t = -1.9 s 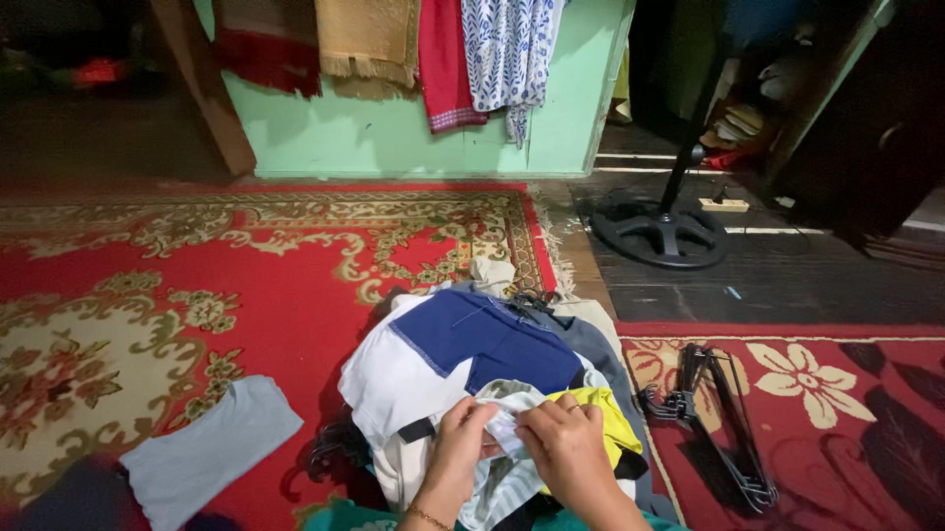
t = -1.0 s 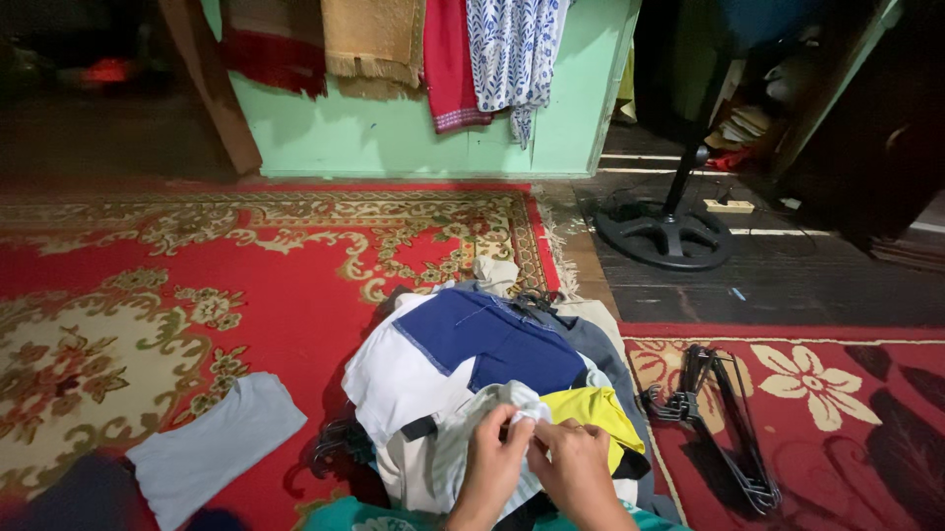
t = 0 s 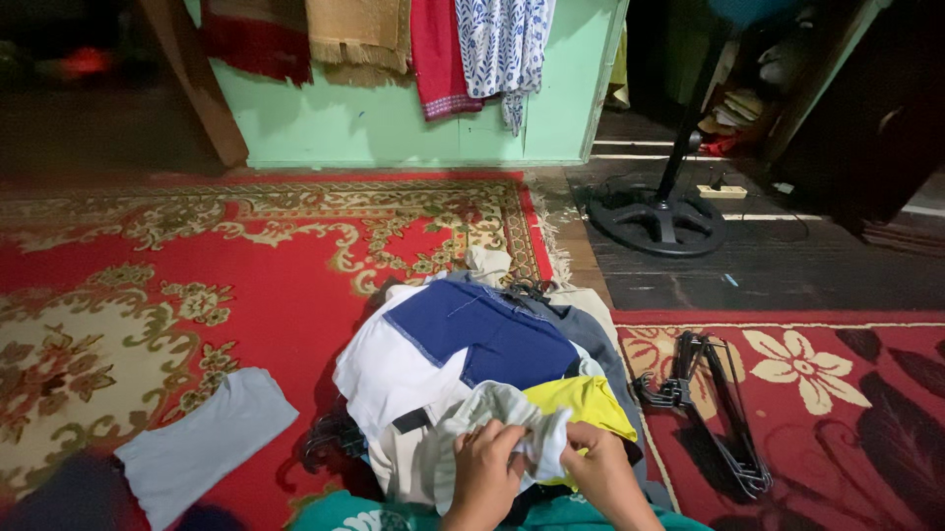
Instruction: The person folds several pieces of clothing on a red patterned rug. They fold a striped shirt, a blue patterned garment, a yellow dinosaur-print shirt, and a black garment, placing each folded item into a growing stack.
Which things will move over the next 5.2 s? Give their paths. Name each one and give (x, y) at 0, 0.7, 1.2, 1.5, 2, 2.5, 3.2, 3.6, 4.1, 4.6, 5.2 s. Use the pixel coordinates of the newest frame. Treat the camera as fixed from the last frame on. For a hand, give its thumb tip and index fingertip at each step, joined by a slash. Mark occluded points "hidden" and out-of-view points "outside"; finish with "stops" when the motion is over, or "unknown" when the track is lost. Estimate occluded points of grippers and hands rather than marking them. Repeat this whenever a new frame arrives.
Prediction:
white and grey striped baby pants: (509, 428) (516, 437) (517, 435) (518, 442) (523, 444) (523, 444) (494, 435) (511, 444) stops
left hand: (521, 460)/(523, 430) (518, 452)/(515, 439) (512, 449)/(518, 426) (509, 444)/(512, 424) (497, 448)/(514, 428) (507, 442)/(516, 429) (439, 402)/(438, 396) (511, 402)/(503, 391) (506, 402)/(519, 400) (504, 426)/(518, 392) (523, 410)/(521, 410)
right hand: (558, 450)/(551, 436) (556, 458)/(555, 445) (555, 456)/(549, 427) (556, 456)/(556, 435) (555, 446)/(543, 428) (558, 452)/(560, 439) (606, 400)/(600, 398) (562, 401)/(568, 388) (554, 402)/(558, 400) (558, 404)/(546, 391) (539, 411)/(543, 415)

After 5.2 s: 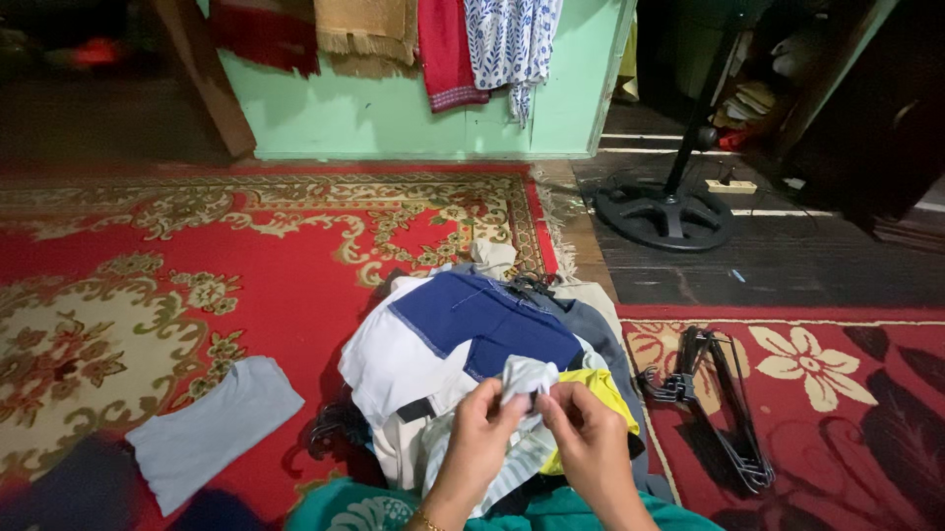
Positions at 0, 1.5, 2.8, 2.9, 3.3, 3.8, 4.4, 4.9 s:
white and grey striped baby pants: (517, 431) (512, 432) (518, 441) (510, 442) (495, 434) (517, 378) (529, 360) (526, 303)
left hand: (525, 400)/(524, 400) (461, 381)/(493, 375) (447, 415)/(435, 408) (452, 428)/(436, 417) (483, 398)/(479, 390) (492, 316)/(481, 317) (476, 306)/(462, 285) (460, 214)/(466, 204)
right hand: (542, 401)/(545, 405) (563, 402)/(558, 406) (651, 395)/(646, 390) (632, 402)/(627, 391) (547, 390)/(549, 368) (552, 315)/(534, 304) (623, 299)/(629, 284) (590, 219)/(579, 187)

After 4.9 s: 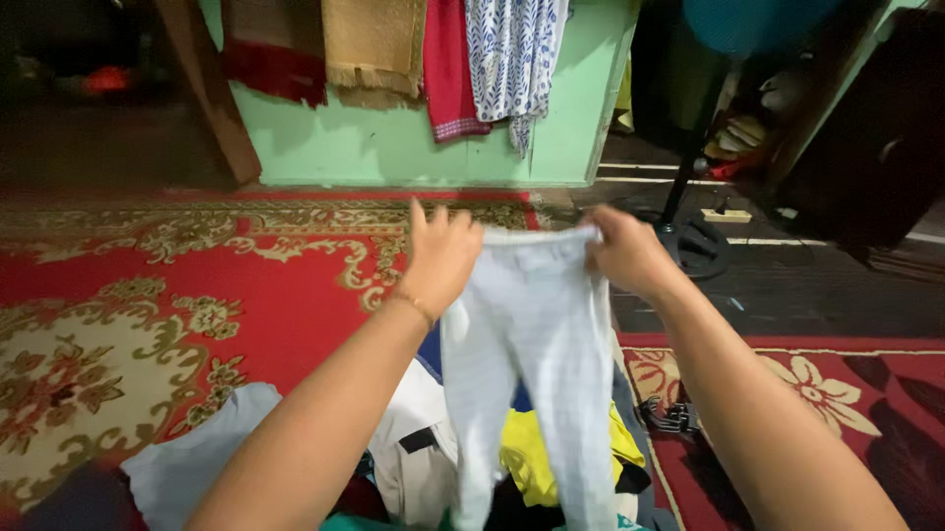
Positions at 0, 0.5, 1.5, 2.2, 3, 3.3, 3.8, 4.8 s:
white and grey striped baby pants: (529, 332) (509, 241) (507, 396) (505, 380) (521, 360) (538, 317) (532, 290) (482, 371)
left hand: (465, 243)/(471, 233) (464, 288)/(472, 265) (501, 454)/(505, 446) (496, 426)/(505, 411) (510, 366)/(513, 359) (464, 309)/(480, 298) (477, 176)/(470, 127) (442, 428)/(445, 414)
right hand: (593, 250)/(582, 218) (589, 290)/(585, 270) (535, 473)/(536, 446) (530, 431)/(521, 416) (541, 364)/(529, 344) (596, 270)/(594, 253) (645, 195)/(648, 147) (532, 436)/(519, 413)

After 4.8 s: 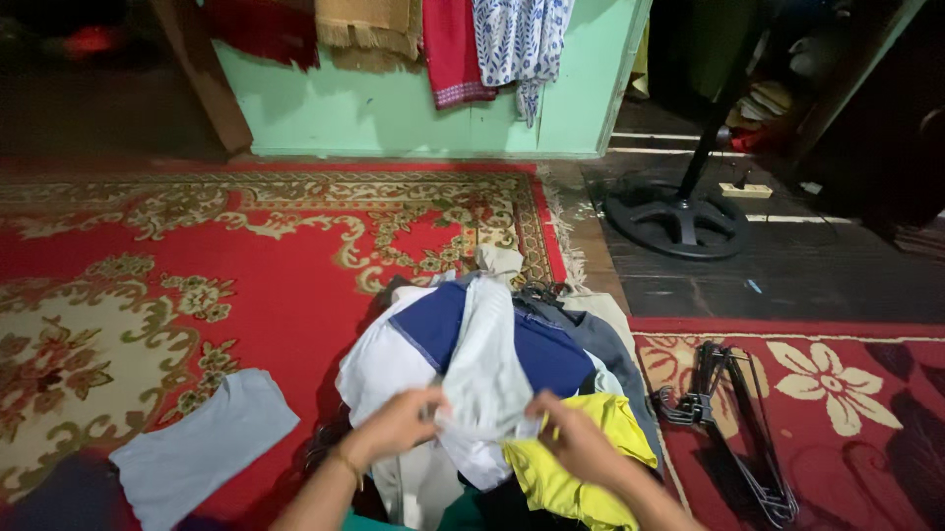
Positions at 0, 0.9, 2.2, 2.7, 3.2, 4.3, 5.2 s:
white and grey striped baby pants: (486, 369) (494, 377) (490, 378) (488, 385) (469, 379) (462, 368) (461, 355)
left hand: (443, 430)/(446, 415) (485, 345)/(474, 346) (474, 350)/(468, 335) (463, 323)/(468, 302) (442, 280)/(447, 266) (447, 421)/(438, 415) (456, 423)/(451, 409)
right hand: (540, 439)/(526, 415) (522, 356)/(522, 358) (515, 351)/(521, 337) (523, 333)/(519, 297) (511, 294)/(505, 276) (499, 422)/(506, 414) (485, 440)/(473, 409)

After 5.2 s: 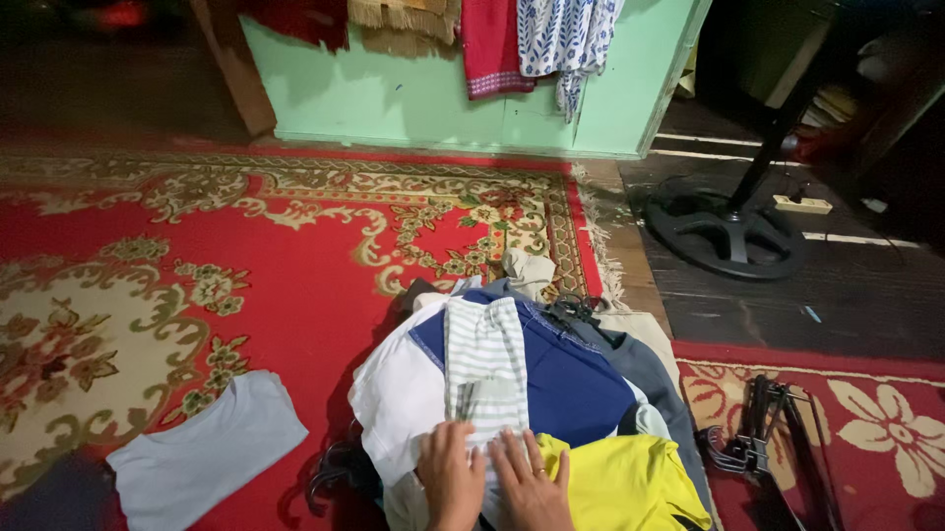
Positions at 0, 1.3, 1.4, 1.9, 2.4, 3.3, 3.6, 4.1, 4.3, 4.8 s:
white and grey striped baby pants: (486, 376) (488, 379) (486, 383) (480, 386) (480, 393) stops
left hand: (477, 453)/(472, 437) (460, 391)/(461, 397) (459, 392)/(456, 405) (502, 382)/(501, 355) (474, 384)/(462, 356) (466, 394)/(458, 364) (500, 371)/(488, 346) (479, 387)/(470, 360) (464, 391)/(459, 364) (467, 389)/(460, 359)
right hand: (507, 473)/(496, 439) (452, 415)/(460, 375) (464, 417)/(470, 380) (493, 401)/(507, 365) (495, 392)/(506, 363) (491, 396)/(504, 368) (503, 394)/(519, 365) (505, 394)/(519, 368) (504, 394)/(519, 370) (500, 386)/(513, 359)

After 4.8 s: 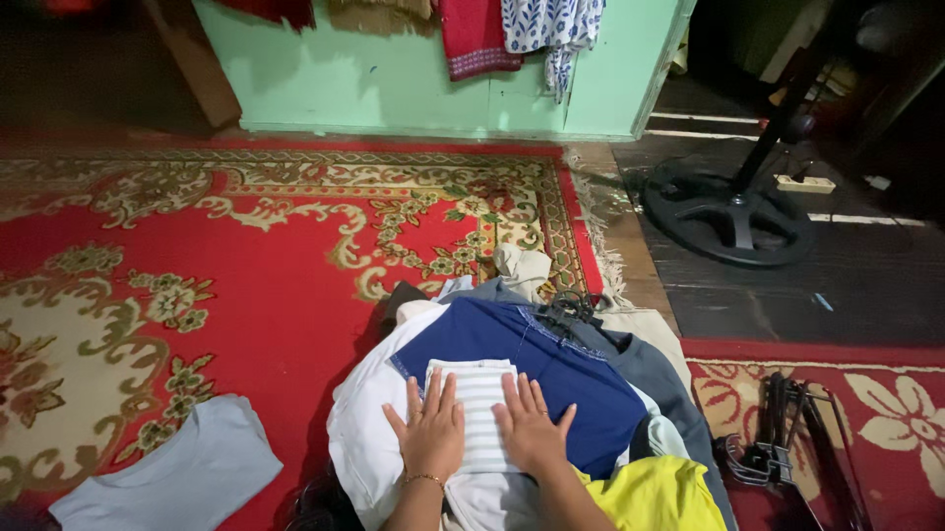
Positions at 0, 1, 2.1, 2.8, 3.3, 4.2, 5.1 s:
white and grey striped baby pants: (475, 414) (455, 428) (289, 493) outside outside outside hidden
left hand: (457, 409)/(449, 375) (434, 430)/(432, 416) (270, 505)/(269, 460) outside outside outside (507, 433)/(495, 422)
right hand: (494, 405)/(507, 372) (510, 439)/(515, 422) (381, 483)/(368, 472) outside outside outside/(278, 512) (564, 510)/(562, 502)

